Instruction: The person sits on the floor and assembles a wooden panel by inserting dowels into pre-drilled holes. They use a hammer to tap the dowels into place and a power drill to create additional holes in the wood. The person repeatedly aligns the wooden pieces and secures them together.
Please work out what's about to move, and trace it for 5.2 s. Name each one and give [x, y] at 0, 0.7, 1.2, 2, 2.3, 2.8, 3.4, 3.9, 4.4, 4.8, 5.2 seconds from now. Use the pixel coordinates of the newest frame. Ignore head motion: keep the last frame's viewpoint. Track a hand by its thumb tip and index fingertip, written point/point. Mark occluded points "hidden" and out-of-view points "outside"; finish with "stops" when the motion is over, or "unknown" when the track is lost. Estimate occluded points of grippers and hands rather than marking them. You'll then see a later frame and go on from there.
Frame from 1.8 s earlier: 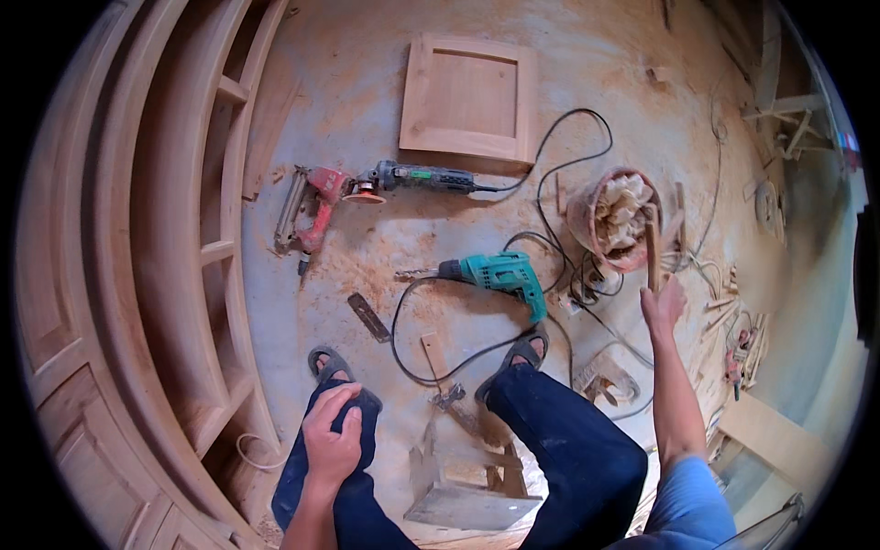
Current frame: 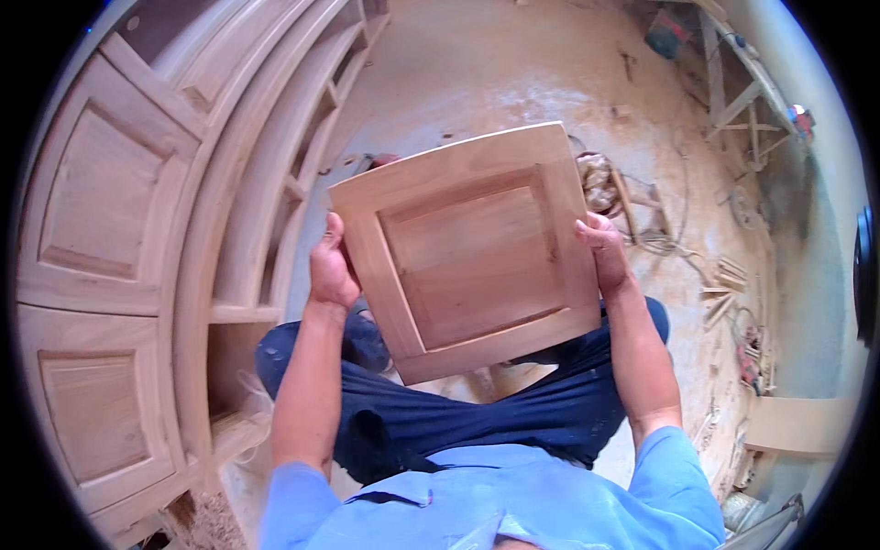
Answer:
square wooden cabinet door panel: [467, 254] [450, 263] [451, 289] [456, 252] [419, 259] [406, 259] [393, 253] [447, 234] [465, 239] [427, 241] [412, 245]
left hand: [328, 213]/[362, 204] [333, 236]/[362, 236] [389, 296]/[400, 314] [388, 208]/[406, 229] [381, 222]/[405, 222] [392, 235]/[369, 237] [370, 229]/[359, 223] [395, 277]/[399, 271] [443, 218]/[456, 218] [431, 239]/[421, 227] [449, 291]/[411, 252]
right hand: [574, 219]/[555, 214] [533, 210]/[521, 222] [512, 209]/[488, 223] [487, 321]/[481, 256] [486, 342]/[466, 302] [459, 345]/[439, 291] [478, 308]/[471, 329] [488, 273]/[489, 258] [498, 313]/[495, 272] [477, 323]/[463, 293] [446, 316]/[433, 279]

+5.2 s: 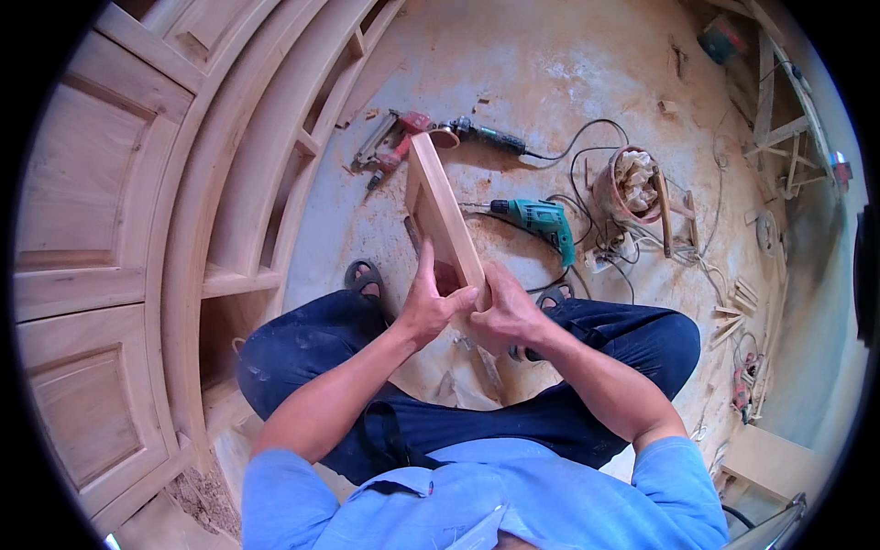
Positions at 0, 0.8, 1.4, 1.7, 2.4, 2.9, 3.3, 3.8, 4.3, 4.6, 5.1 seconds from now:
square wooden cabinet door panel: [443, 227] [495, 279] [429, 266] [444, 256] [398, 326] [397, 291] [403, 280] [420, 313] [416, 317] [416, 330] [421, 293]
thin wooden template strip with a hole: [468, 304] [468, 304] [468, 304] [468, 304] [473, 300] [476, 297] [492, 294] [545, 211] [452, 327] [428, 323] [438, 301]
left hand: [480, 290]/[441, 234] [451, 305]/[455, 276] [425, 270]/[447, 262] [439, 262]/[435, 237] [393, 269]/[375, 274] [402, 287]/[385, 283] [419, 293]/[401, 284] [430, 271]/[407, 267] [414, 256]/[414, 264] [407, 275]/[426, 276] [453, 340]/[414, 296]
right hand: [472, 316]/[463, 270] [582, 258]/[561, 238] [538, 291]/[527, 278] [521, 284]/[515, 266] [429, 289]/[425, 288] [471, 309]/[486, 300] [486, 300]/[500, 297] [532, 201]/[553, 192] [449, 294]/[452, 269] [423, 288]/[429, 260] [441, 294]/[464, 253]

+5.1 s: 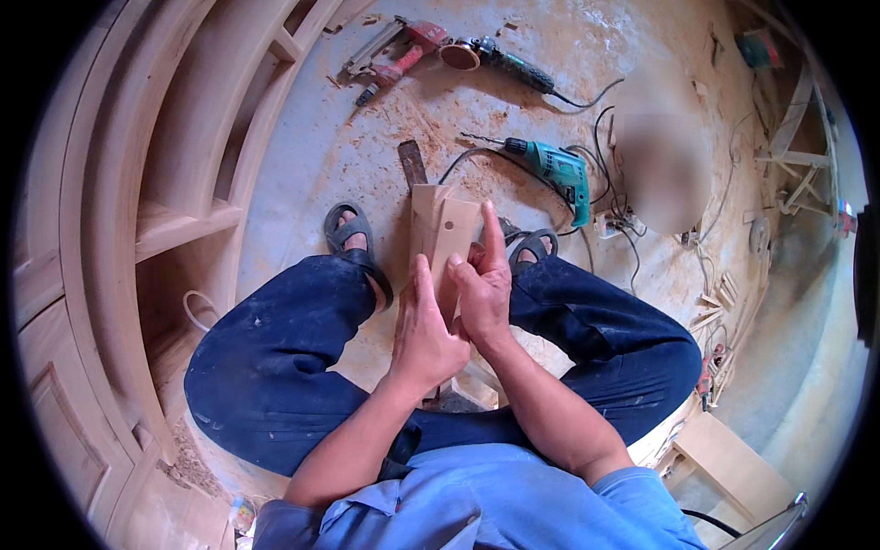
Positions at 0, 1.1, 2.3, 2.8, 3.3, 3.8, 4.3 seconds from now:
square wooden cabinet door panel: [426, 254] [424, 245] [424, 233] [420, 236] [418, 229] stops
thin wooden template strip with a hole: [450, 268] [460, 251] [451, 254] stops
left hand: [462, 317]/[416, 257] [473, 314]/[430, 255] [468, 312]/[423, 255] [469, 306]/[421, 255] [441, 285]/[429, 255] [443, 292]/[431, 256] [443, 283]/[426, 253]
right hand: [455, 260]/[486, 208] [456, 222]/[489, 160] [445, 218]/[491, 155] [444, 220]/[491, 155] [455, 228]/[471, 149] [460, 226]/[461, 155] [451, 226]/[468, 155]

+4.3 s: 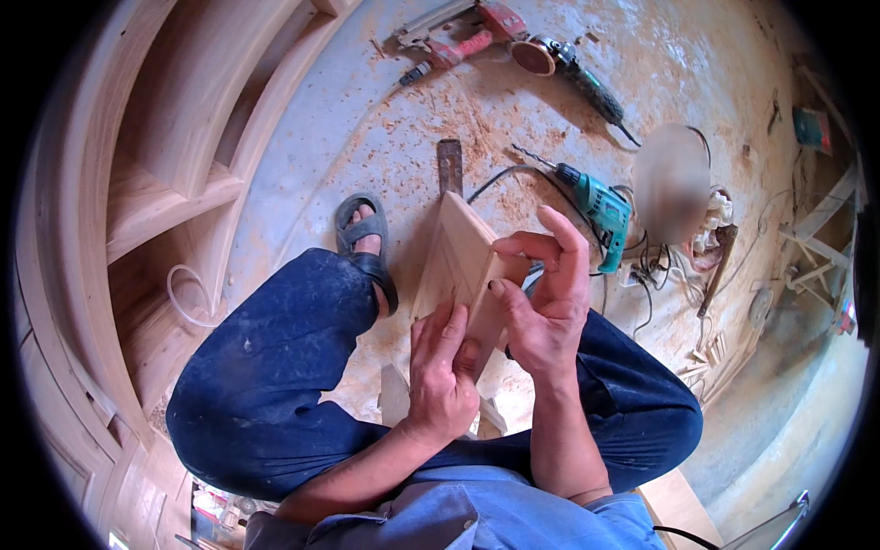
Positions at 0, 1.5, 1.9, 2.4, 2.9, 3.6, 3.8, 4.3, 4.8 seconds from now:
square wooden cabinet door panel: [451, 269] [452, 274] [456, 264] [451, 294] [446, 304] [403, 330] [421, 320] [441, 292] [442, 294]
thin wooden template strip with a hole: [488, 313] [486, 311] [460, 326] [456, 327] [465, 309] [417, 316] [442, 309] [466, 308] [481, 303]
teal corded power drill: [604, 203] [604, 203] [604, 203] [598, 200] [790, 286] hidden hidden [742, 495] [695, 474]
left hand: [473, 344]/[459, 302] [469, 343]/[462, 302] [466, 342]/[445, 302] [460, 339]/[445, 301] [467, 308]/[455, 276] [415, 303]/[407, 263] [439, 290]/[432, 252] [462, 300]/[451, 268] [471, 310]/[462, 280]
right hand: [501, 288]/[546, 211] [507, 284]/[551, 199] [590, 220]/[616, 195] [603, 254]/[603, 251] [721, 361]/[735, 330] [760, 482]/[782, 437] unknown

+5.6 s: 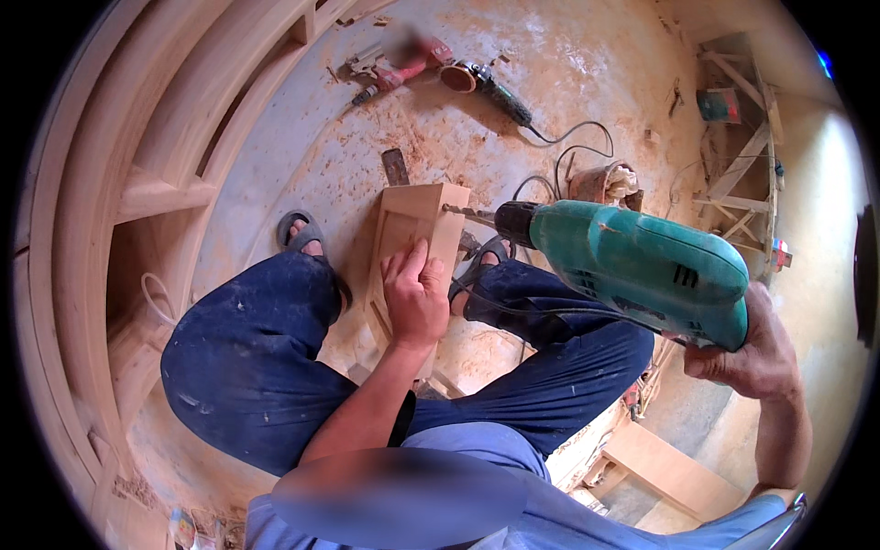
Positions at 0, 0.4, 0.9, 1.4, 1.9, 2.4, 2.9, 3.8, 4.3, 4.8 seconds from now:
thin wooden template strip with a hole: [441, 254] [436, 253] [435, 253] [433, 252] [455, 260] [432, 316] hidden hidden hidden hidden
teal corded power drill: [635, 261] [625, 251] [622, 242] [619, 229] [673, 248] [654, 275] [639, 270] [633, 263] [630, 233] [623, 233]
left hand: [436, 261]/[425, 240] [430, 260]/[420, 241] [428, 259]/[415, 238] [428, 258]/[415, 238] [453, 286]/[432, 238] [431, 277]/[400, 235] [427, 281]/[409, 255] [430, 282]/[408, 250] [431, 288]/[409, 254] [431, 287]/[413, 260]
right hand: [688, 364]/[680, 304] [711, 338]/[681, 243] [711, 328]/[688, 220] [717, 312]/[686, 203] [726, 345]/[726, 261] [708, 360]/[701, 285] [704, 353]/[695, 275] [700, 334]/[691, 264] [716, 307]/[678, 201] [689, 293]/[663, 205]

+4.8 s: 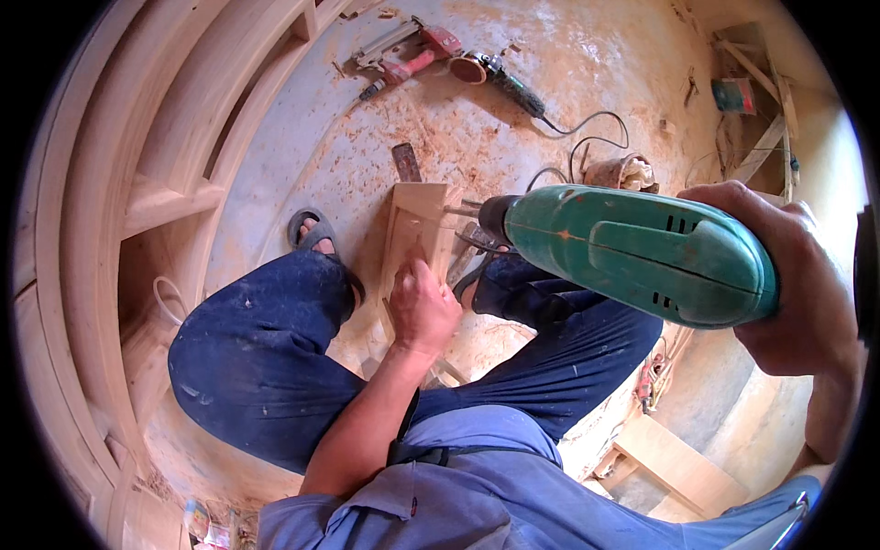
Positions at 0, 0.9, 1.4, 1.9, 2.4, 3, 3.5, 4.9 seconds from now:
teal corded power drill: [633, 247] [622, 250] [622, 245] [619, 242] [618, 239] [616, 237] [609, 234] [625, 183]
left hand: [441, 285]/[422, 259] [437, 281]/[420, 269] [436, 281]/[417, 257] [436, 282]/[415, 250] [436, 281]/[415, 251] [436, 280]/[416, 249] [435, 286]/[416, 261] [415, 277]/[401, 268]
right hand: [698, 310]/[676, 220] [683, 305]/[662, 221] [687, 296]/[661, 217] [694, 286]/[663, 210] unknown

